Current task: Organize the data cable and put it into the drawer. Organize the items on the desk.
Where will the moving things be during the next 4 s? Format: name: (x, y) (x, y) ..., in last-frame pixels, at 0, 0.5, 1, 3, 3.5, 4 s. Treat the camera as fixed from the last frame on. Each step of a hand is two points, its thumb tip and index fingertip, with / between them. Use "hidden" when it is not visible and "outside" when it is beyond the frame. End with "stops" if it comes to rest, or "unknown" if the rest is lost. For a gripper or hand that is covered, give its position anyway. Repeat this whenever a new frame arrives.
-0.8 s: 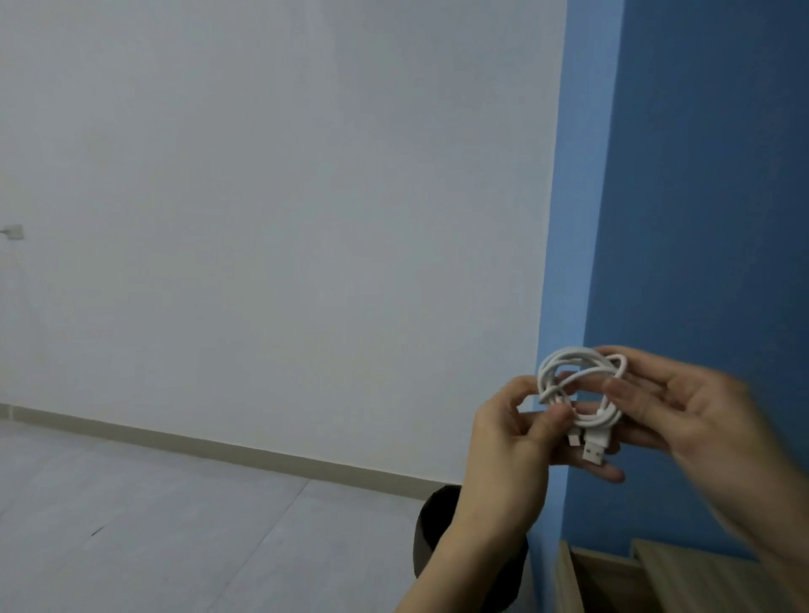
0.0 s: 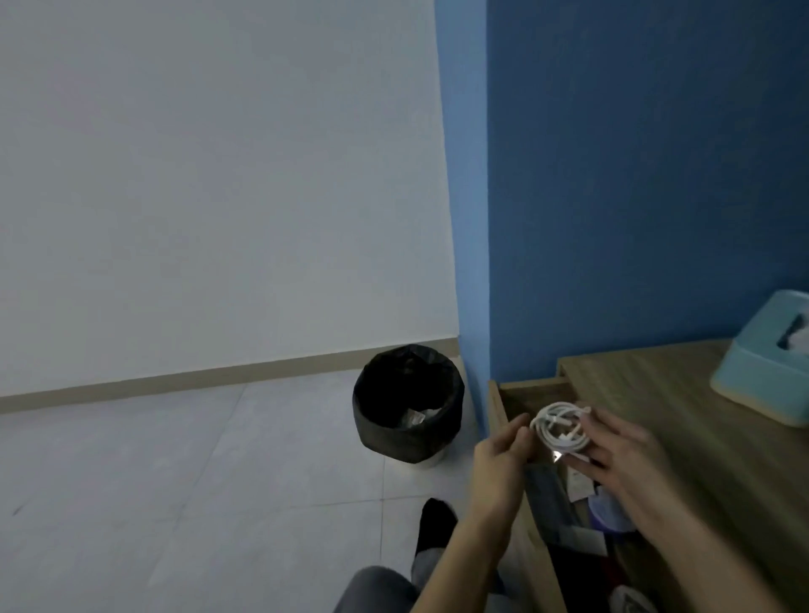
coiled white data cable: (561, 428) (535, 446) (538, 465) hidden hidden hidden
wooden drawer: (562, 506) (542, 444) (552, 438) hidden hidden hidden
light blue tissue box: (771, 360) (771, 360) (771, 360) (771, 360) (792, 376) outside
left hand: (534, 434)/(549, 417) (525, 456)/(536, 443) (526, 456)/(527, 436) (756, 382)/(791, 331) outside outside
right hand: (578, 413)/(566, 400) (549, 443)/(543, 436) (552, 468)/(549, 467) outside unknown

